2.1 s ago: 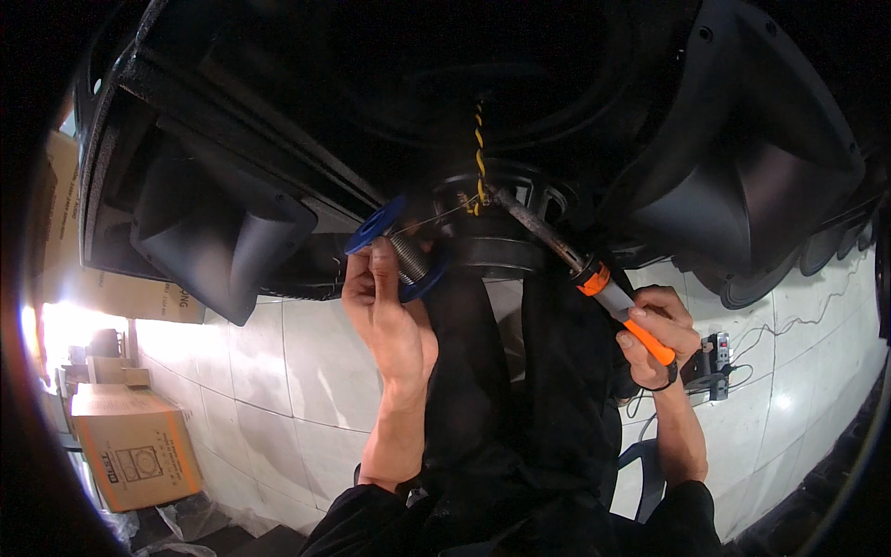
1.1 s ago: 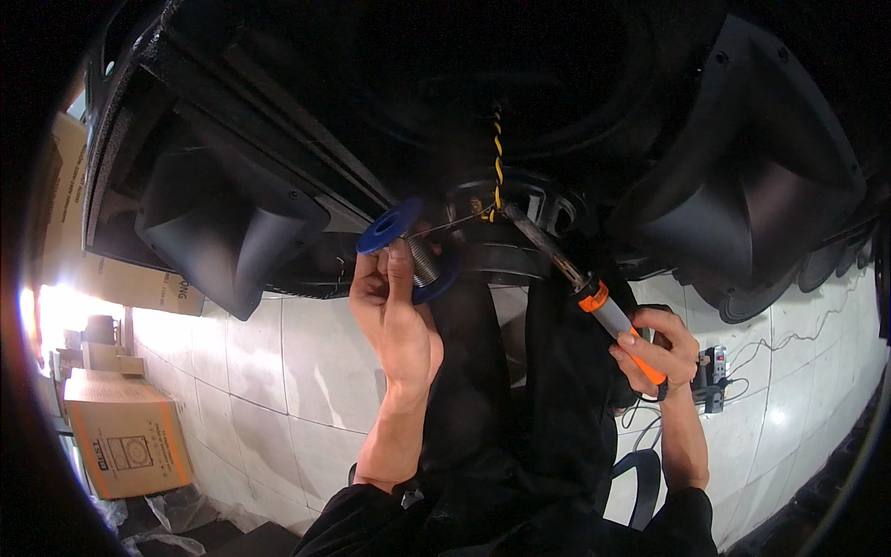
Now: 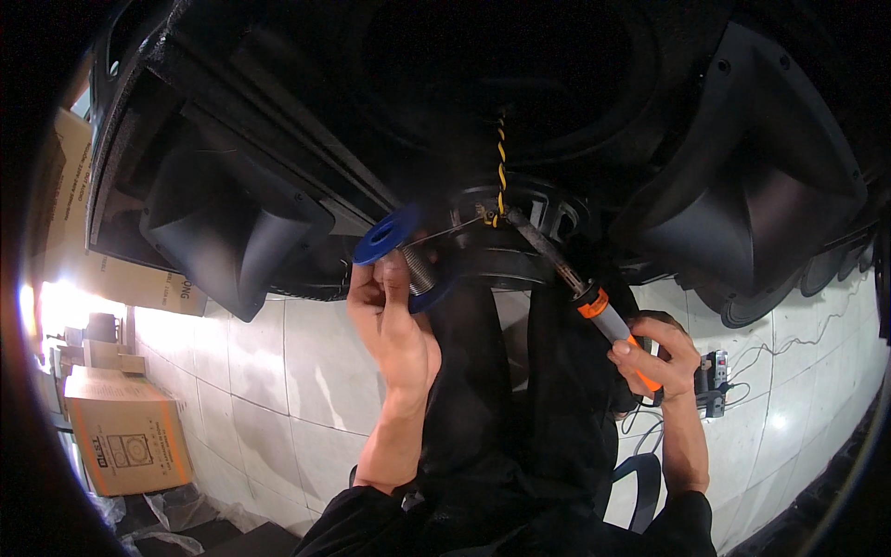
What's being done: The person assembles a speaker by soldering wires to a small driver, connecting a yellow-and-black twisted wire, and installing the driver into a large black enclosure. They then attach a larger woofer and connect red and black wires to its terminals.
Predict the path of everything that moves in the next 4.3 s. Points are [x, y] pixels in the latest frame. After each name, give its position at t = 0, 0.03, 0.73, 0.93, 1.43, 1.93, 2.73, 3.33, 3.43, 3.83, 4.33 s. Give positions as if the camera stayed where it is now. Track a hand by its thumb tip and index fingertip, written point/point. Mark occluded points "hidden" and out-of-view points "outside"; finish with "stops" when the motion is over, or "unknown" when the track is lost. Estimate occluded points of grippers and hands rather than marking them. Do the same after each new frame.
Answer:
blue spool of solder wire: [406, 258] [406, 259] [400, 259] [400, 259] [400, 261] [399, 264] [398, 266] [393, 267] [392, 269] [382, 269] [400, 254]
orange and grey soldering iron: [594, 305] [595, 305] [594, 299] [595, 299] [592, 298] [601, 296] [603, 300] [654, 313] [657, 320] [640, 332] [655, 296]
left hand: [388, 256]/[397, 236] [388, 257]/[395, 236] [384, 260]/[390, 230] [384, 259]/[391, 230] [383, 262]/[389, 233] [382, 265]/[386, 238] [380, 267]/[388, 237] [375, 267]/[381, 239] [372, 269]/[378, 241] [362, 267]/[376, 245] [385, 249]/[391, 229]
right hand: [614, 350]/[609, 348] [614, 349]/[609, 348] [612, 344]/[609, 344] [612, 344]/[608, 344] [616, 343]/[602, 344] [630, 342]/[611, 342] [631, 342]/[612, 345] [643, 373]/[656, 367] [644, 378]/[660, 373] [635, 388]/[650, 385] [665, 368]/[680, 349]

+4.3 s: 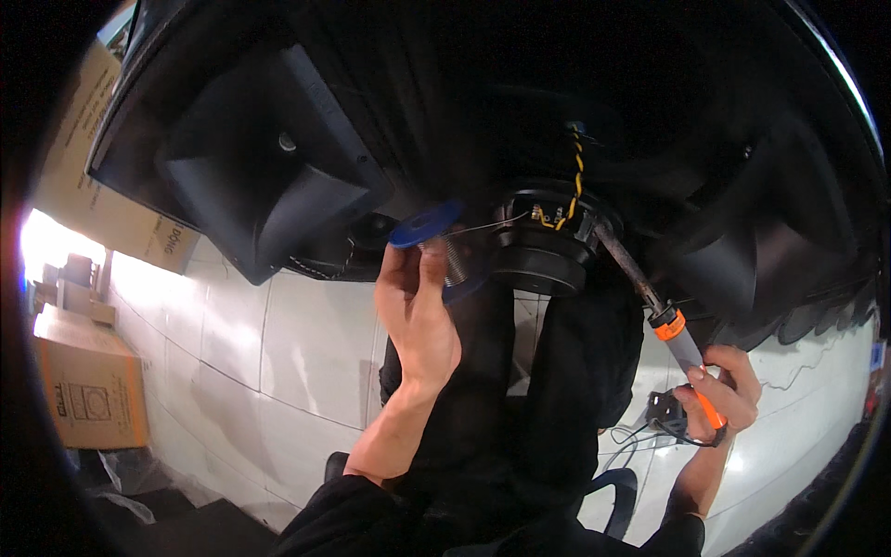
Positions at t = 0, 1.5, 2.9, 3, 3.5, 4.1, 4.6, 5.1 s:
blue spool of solder wire: [441, 251] [468, 244] stops
orange and grey soldering iron: [670, 326] [697, 266] stops
left hand: [429, 243]/[434, 224] [471, 237]/[468, 224] [469, 241]/[468, 224] [470, 244]/[468, 222] [473, 243]/[467, 225] [475, 244]/[464, 226] [474, 239]/[465, 223] [476, 244]/[470, 223]
right hand: [670, 390]/[687, 374] [722, 345]/[733, 304] [730, 327]/[728, 316] [731, 328]/[728, 316] [733, 328]/[729, 319] [731, 327]/[728, 320] [731, 339]/[730, 323] [731, 332]/[730, 319]

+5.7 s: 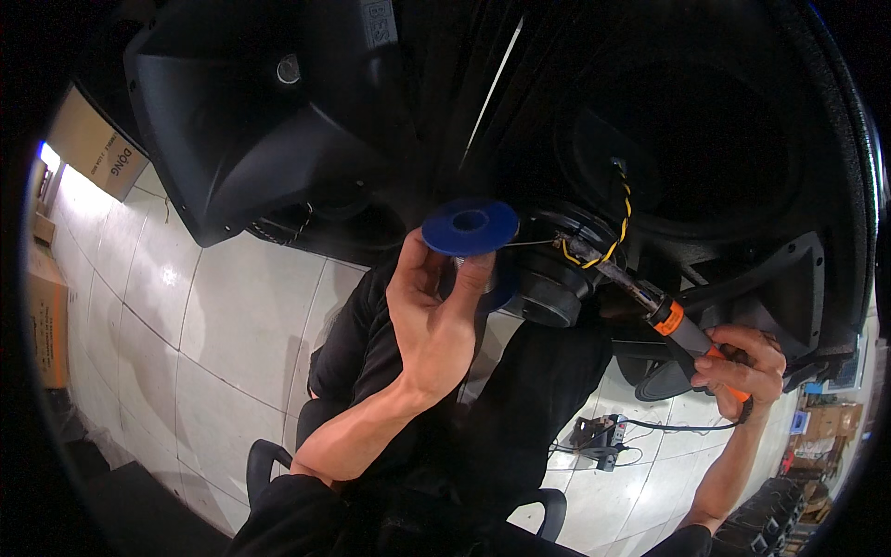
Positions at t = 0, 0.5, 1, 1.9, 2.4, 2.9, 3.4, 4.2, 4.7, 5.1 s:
blue spool of solder wire: [472, 251] [455, 254] [455, 256] [462, 256] [458, 257] [457, 258] [452, 258] [277, 290] [276, 311] [276, 321]
orange and grey soldering iron: [670, 319] [670, 317] [672, 314] [671, 313] [672, 310] [671, 314] [684, 318] [687, 484] [638, 484] [596, 471]
left hand: [487, 251]/[472, 230] [467, 256]/[450, 228] [463, 259]/[453, 229] [475, 259]/[459, 232] [472, 261]/[455, 235] [469, 262]/[456, 234] [462, 262]/[448, 236] [256, 279]/[268, 271] [266, 276]/[274, 279] [268, 300]/[273, 305]
right hand: [691, 377]/[693, 370] [690, 376]/[694, 367] [692, 370]/[698, 362] [699, 371]/[696, 364] [700, 370]/[699, 361] [696, 380]/[700, 368] [693, 400]/[707, 376] [668, 512]/[671, 504] [622, 493]/[617, 488] [590, 486]/[584, 478]

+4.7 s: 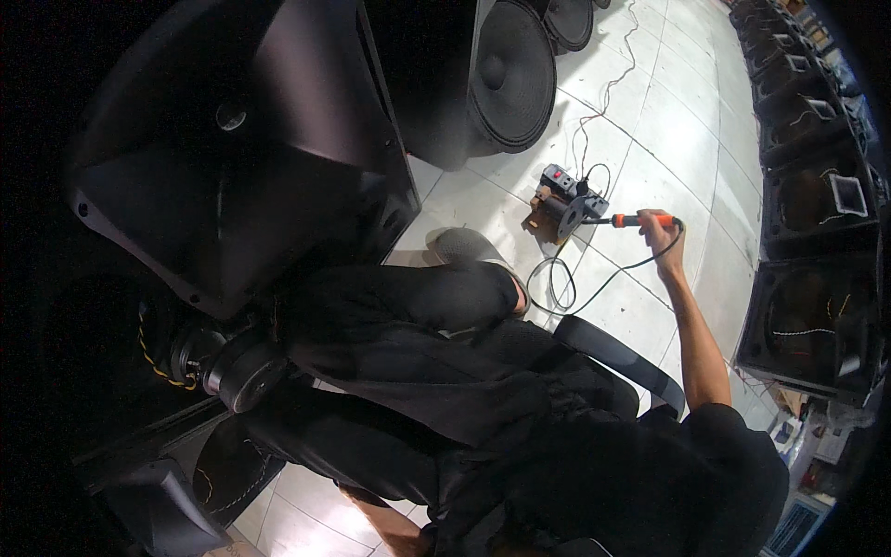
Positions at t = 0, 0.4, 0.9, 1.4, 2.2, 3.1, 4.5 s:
blue spool of solder wire: [339, 475] [358, 470] [337, 481] stops
orange and grey soldering iron: [621, 220] [595, 239] [596, 252] stops
small black speaker driver: [230, 359] [230, 359] [230, 359] [230, 359] [238, 383] [254, 462] [267, 453]
left hand: [314, 472]/[318, 465] [339, 472]/[345, 467] [307, 480]/[296, 485] [314, 351]/[238, 398] [291, 405]/[204, 406] [234, 452]/[227, 382] [235, 434]/[232, 375]
right hand: [645, 213]/[638, 214] [630, 228]/[620, 227] [630, 254]/[629, 239] [632, 268]/[637, 246] [471, 345]/[414, 314] [388, 434]/[347, 425] [260, 434]/[230, 413]

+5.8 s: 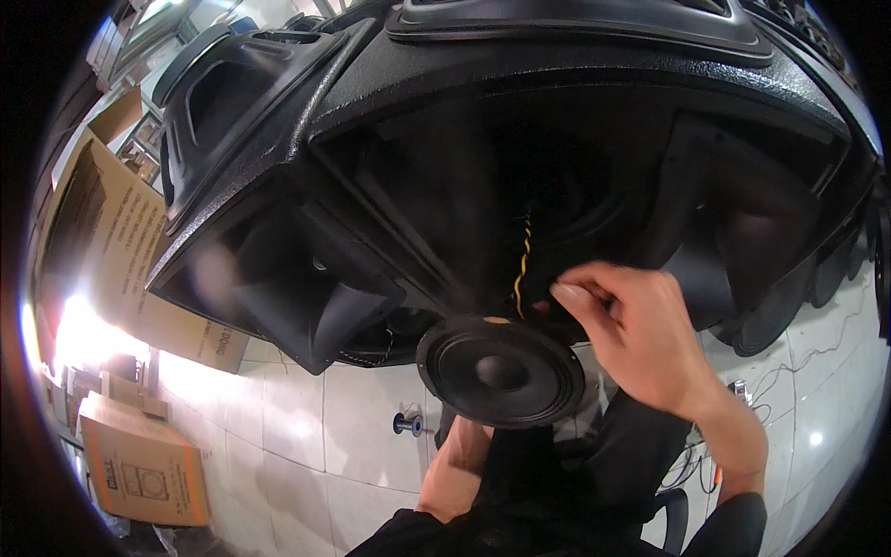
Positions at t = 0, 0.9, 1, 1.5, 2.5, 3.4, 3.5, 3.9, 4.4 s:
small black speaker driver: [501, 366] [497, 309] [500, 308] [506, 245] [502, 220] [525, 212] stops
large woofer with silver magnet: [571, 25] [571, 25] [571, 25] [571, 25] [571, 25] [571, 25] [571, 25] [571, 25] outside
left hand: [474, 344]/[502, 320] [385, 299]/[418, 277] [378, 299]/[416, 274] [404, 232]/[419, 222] [510, 288]/[482, 176] [490, 289]/[516, 189] [494, 292]/[510, 193] [506, 314]/[492, 219] outside
right hand: [570, 303]/[571, 298] [568, 363]/[550, 364] [566, 364]/[550, 365] [535, 303]/[529, 315] [513, 283]/[506, 298] [556, 318]/[550, 317] [590, 344]/[591, 330] [784, 238]/[799, 211] outside

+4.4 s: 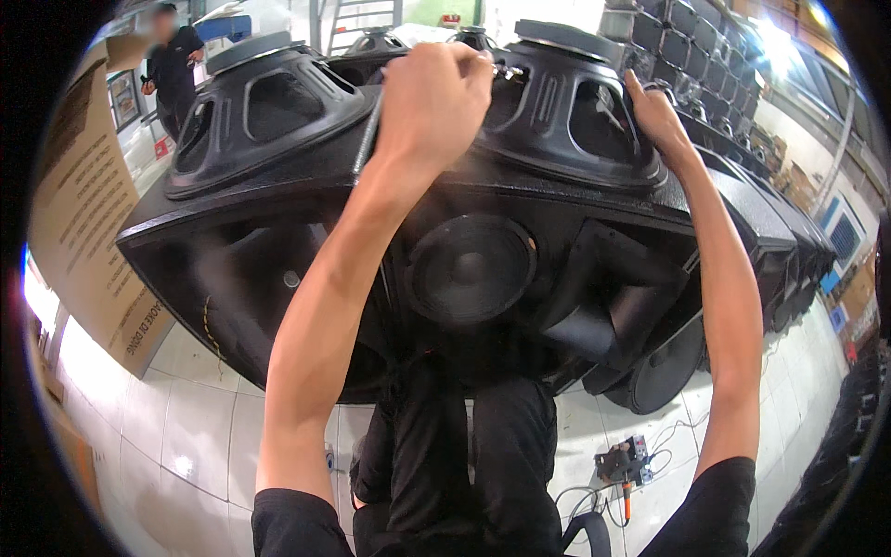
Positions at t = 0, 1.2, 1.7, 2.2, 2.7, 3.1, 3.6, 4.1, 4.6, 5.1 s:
large woofer with silver magnet: [557, 111] [594, 143] [585, 162] [585, 162] [585, 162] [585, 162] [598, 143] [597, 166] [556, 430] [505, 471]
black plastic horn flare: [610, 295] [610, 295] [610, 295] [613, 304] [622, 310] [612, 313] stops
left hand: [498, 68]/[486, 80] [558, 60]/[525, 108] [525, 265]/[528, 260] [567, 352]/[554, 325] [569, 361]/[563, 337] [545, 361]/[533, 339] [546, 84]/[507, 105] [542, 62]/[499, 114] [464, 473]/[425, 488] [436, 493]/[413, 501]
right hand: [627, 72]/[634, 115] [686, 91]/[681, 116] [744, 218]/[733, 226] [671, 286]/[683, 254] [679, 298]/[693, 272] [669, 297]/[682, 274] [655, 82]/[665, 123] [669, 111]/[659, 148] [667, 499]/[646, 502] [565, 535]/[558, 543]

